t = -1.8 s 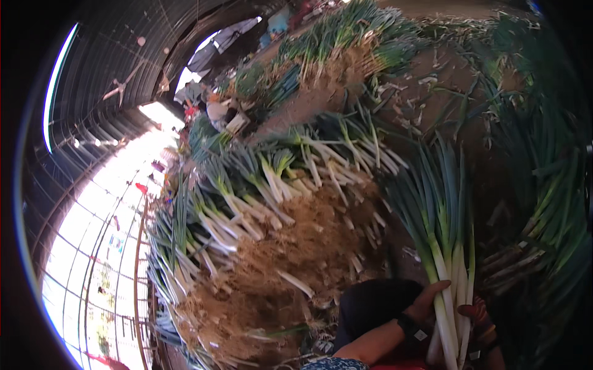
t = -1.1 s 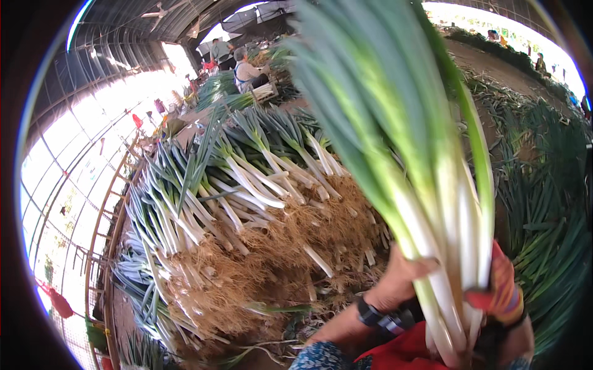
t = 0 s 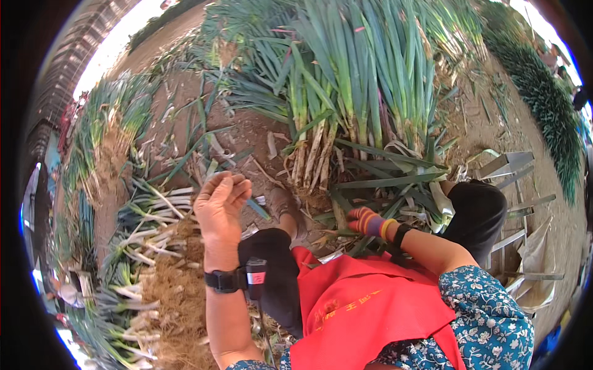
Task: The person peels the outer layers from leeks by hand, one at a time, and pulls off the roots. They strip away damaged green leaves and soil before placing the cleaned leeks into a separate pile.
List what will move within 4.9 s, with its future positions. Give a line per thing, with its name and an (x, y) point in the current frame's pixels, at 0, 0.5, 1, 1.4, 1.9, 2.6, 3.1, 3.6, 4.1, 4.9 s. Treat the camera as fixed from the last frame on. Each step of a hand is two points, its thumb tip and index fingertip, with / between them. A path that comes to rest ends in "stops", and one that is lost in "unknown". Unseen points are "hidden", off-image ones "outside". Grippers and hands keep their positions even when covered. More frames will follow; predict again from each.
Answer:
leek with green leaves: hidden hidden (374, 112) (275, 135) (251, 152) (216, 166) (244, 156) (247, 135) (273, 116) (234, 202)
left hand: (223, 182)/(225, 177) (316, 148)/(318, 147) (325, 142)/(323, 140) (304, 148)/(295, 142) (274, 164)/(266, 154) (246, 173)/(230, 164) (272, 186)/(260, 168) (272, 152)/(261, 142) (370, 226)/(367, 212) (240, 180)/(243, 191)
right hand: (347, 227)/(346, 219) (377, 160)/(378, 155) (373, 144)/(371, 135) (332, 170)/(330, 149) (329, 180)/(321, 169) (386, 211)/(381, 199) (364, 230)/(359, 215) (346, 222)/(344, 196) (380, 200)/(370, 170) (377, 225)/(370, 222)

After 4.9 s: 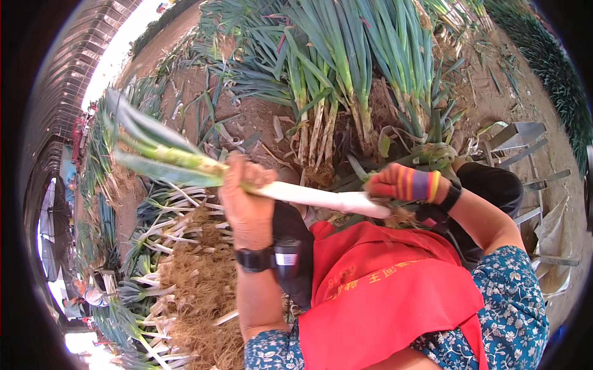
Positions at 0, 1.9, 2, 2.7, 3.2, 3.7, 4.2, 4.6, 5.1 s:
leek with green leaves: (232, 176) (259, 161) (262, 158) (256, 113) (234, 167) (245, 183) (233, 177) (218, 186) (215, 192)
left hand: (234, 154)/(237, 163) (255, 165)/(256, 153) (266, 165)/(259, 154) (386, 211)/(386, 211) (247, 164)/(246, 158) (252, 184)/(257, 178) (202, 215)/(209, 205) (187, 214)/(202, 203) (229, 199)/(237, 208)
right hand: (380, 196)/(373, 193) (368, 213)/(373, 197) (368, 213)/(373, 197) (377, 156)/(380, 146) (364, 185)/(357, 152) (308, 183)/(312, 175) (408, 178)/(406, 169) (345, 198)/(339, 177) (330, 246)/(321, 236)

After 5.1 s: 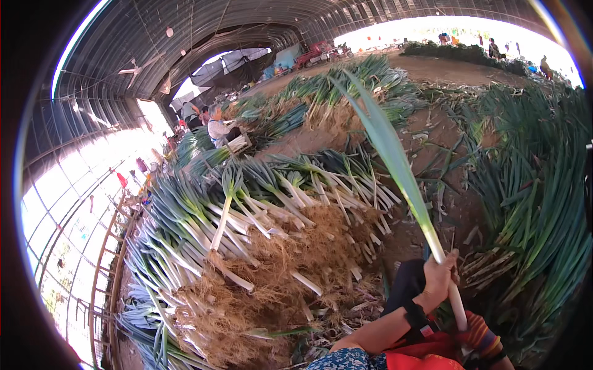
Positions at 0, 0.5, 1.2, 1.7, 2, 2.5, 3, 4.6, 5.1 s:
leek with green leaves: (426, 227) (321, 210) (322, 211) (250, 202) (255, 192) stops
left hand: (455, 249)/(449, 257) (357, 209)/(356, 219) (349, 215)/(349, 222) (266, 177)/(264, 174) (438, 231)/(438, 227) (497, 253)/(497, 253) (515, 266)/(514, 264) (495, 241)/(497, 235) (490, 240)/(491, 237)
right hand: (451, 333)/(451, 322) (480, 341)/(490, 321) (431, 318)/(432, 310) (471, 312)/(476, 304) (493, 298)/(500, 290) (508, 298)/(514, 293) (507, 298)/(513, 291) (498, 264)/(503, 251) (488, 265)/(498, 253)

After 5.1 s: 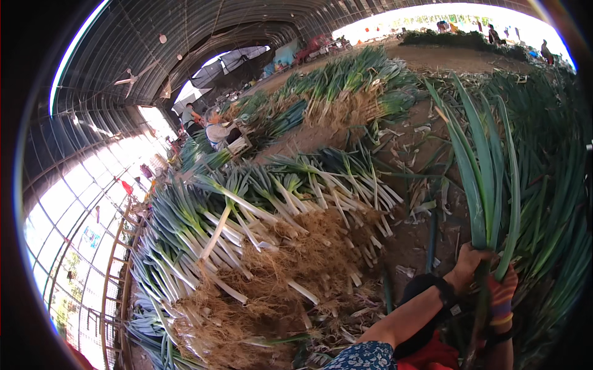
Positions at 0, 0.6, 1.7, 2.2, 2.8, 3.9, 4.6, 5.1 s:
leek with green leaves: (485, 236) (466, 228) (502, 251) (499, 247) (468, 251) (362, 251) (398, 213) (344, 222)
left hand: (493, 253)/(494, 248) (470, 244)/(468, 239) (493, 289)/(499, 280) (483, 334)/(483, 329) (482, 253)/(478, 260) (371, 232)/(359, 244) (450, 290)/(445, 291) (407, 276)/(402, 279)
right hand: (490, 277)/(502, 264) (491, 336)/(505, 326) (474, 333)/(488, 323) (493, 336)/(505, 308) (483, 331)/(477, 321) outside (442, 340)/(455, 322) (458, 325)/(452, 322)

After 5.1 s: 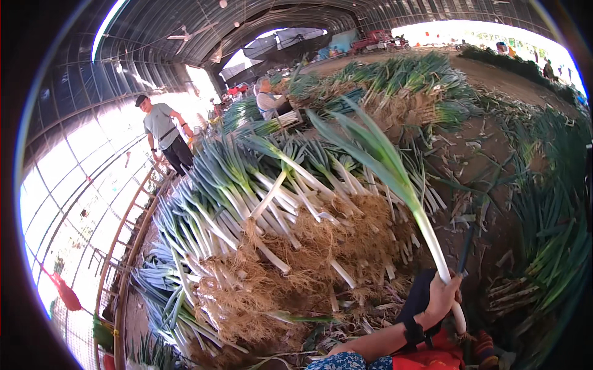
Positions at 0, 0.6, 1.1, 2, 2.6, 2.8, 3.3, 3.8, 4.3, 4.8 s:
leek with green leaves: (415, 208) (366, 172) (305, 173) hidden hidden hidden hidden hidden hidden hidden
leek with green leaves: hidden hidden hidden (544, 305) (542, 309) (537, 316) (537, 317) hidden (523, 324) (517, 331)
left hand: (459, 272)/(454, 275) (414, 233)/(407, 235) (295, 172)/(286, 169) (539, 296)/(537, 299) (539, 319)/(537, 322) (540, 321)/(538, 324) (534, 321)/(532, 323) (548, 320)/(549, 314) (523, 340)/(529, 329) (518, 337)/(526, 331)
right hand: (475, 337)/(470, 333) (479, 343)/(478, 339) (474, 357)/(476, 353) (524, 335)/(526, 334) (519, 327)/(519, 329) (521, 333)/(522, 336) (515, 327)/(514, 332) (537, 338)/(540, 340) unknown

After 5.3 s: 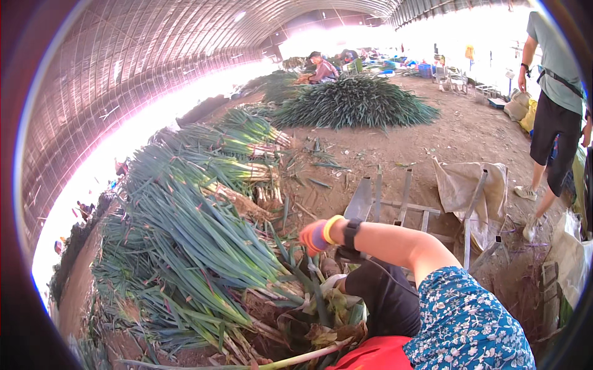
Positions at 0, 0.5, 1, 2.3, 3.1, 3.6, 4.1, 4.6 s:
leek with green leaves: (269, 365) outside outside (215, 369) outside outside outside outside
left hand: (268, 365)/(262, 360) (251, 367)/(254, 363) (234, 369)/(235, 358) (231, 365)/(232, 365) outside outside outside outside
right hand: (311, 256)/(311, 247) (280, 190)/(282, 179) (259, 188)/(262, 188) (274, 363)/(274, 355) outside/(268, 368) outside outside (331, 342)/(322, 343)

